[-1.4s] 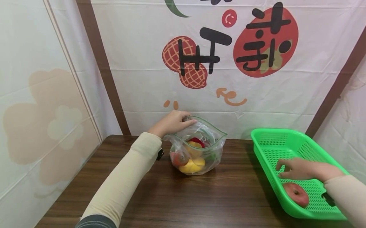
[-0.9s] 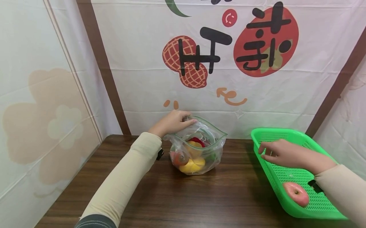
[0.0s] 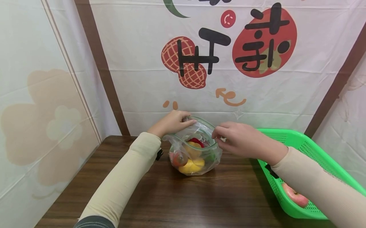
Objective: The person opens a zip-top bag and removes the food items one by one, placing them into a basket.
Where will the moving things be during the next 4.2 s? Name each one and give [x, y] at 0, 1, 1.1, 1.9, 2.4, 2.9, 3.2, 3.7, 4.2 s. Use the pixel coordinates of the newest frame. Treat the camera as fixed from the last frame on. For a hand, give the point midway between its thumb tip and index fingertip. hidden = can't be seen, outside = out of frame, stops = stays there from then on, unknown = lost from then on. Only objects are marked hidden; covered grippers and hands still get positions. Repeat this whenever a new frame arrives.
yellow-brown potato: [194, 149] [194, 149] [194, 149] hidden hidden [191, 148] [193, 146] [196, 142] [219, 132]
right hand: [209, 142] [185, 151] [184, 150] [182, 149] [181, 149] [181, 145] [182, 147] [186, 145] [206, 135]

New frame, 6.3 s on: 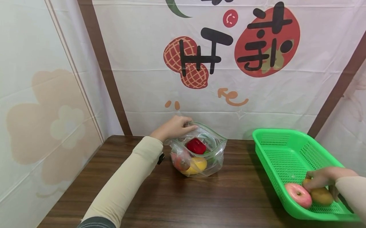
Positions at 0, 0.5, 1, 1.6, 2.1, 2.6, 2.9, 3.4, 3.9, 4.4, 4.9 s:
left hand: [184, 129] [185, 129] [185, 129] [185, 129] [190, 127] [191, 130] [190, 132] [191, 132] [191, 131] [192, 133] [192, 134]

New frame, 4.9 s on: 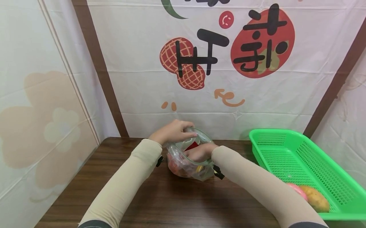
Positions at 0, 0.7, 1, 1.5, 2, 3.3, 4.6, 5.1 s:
orange carrot: hidden [184, 159] [185, 157] [194, 151] [213, 140] [264, 140] [279, 172] [277, 174]
right hand: [168, 162] [178, 155] [182, 155] [187, 154] [208, 144] [259, 145] [262, 168] [261, 168]

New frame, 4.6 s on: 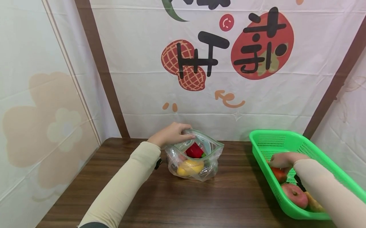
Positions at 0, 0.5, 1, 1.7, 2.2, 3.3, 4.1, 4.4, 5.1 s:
clear zip-top bag: [194, 156] [194, 156] [194, 156] [194, 156] [194, 156] [192, 158] stops

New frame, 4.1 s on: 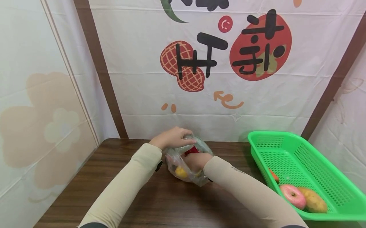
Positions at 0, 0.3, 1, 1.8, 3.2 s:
clear zip-top bag: [188, 160] [188, 162] [190, 161] [192, 156] [193, 155]
long yellow mango: [185, 172] [184, 173] [183, 165] [188, 151] [210, 131]
left hand: [188, 142] [187, 143] [187, 139] [185, 134] [184, 134]
right hand: [179, 165] [181, 171] [177, 158] [180, 146] [197, 134]

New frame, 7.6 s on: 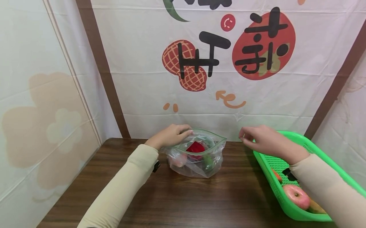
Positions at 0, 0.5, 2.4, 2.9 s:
left hand: [186, 132] [186, 132] [189, 140] [190, 139]
right hand: [233, 140] [213, 139] unknown

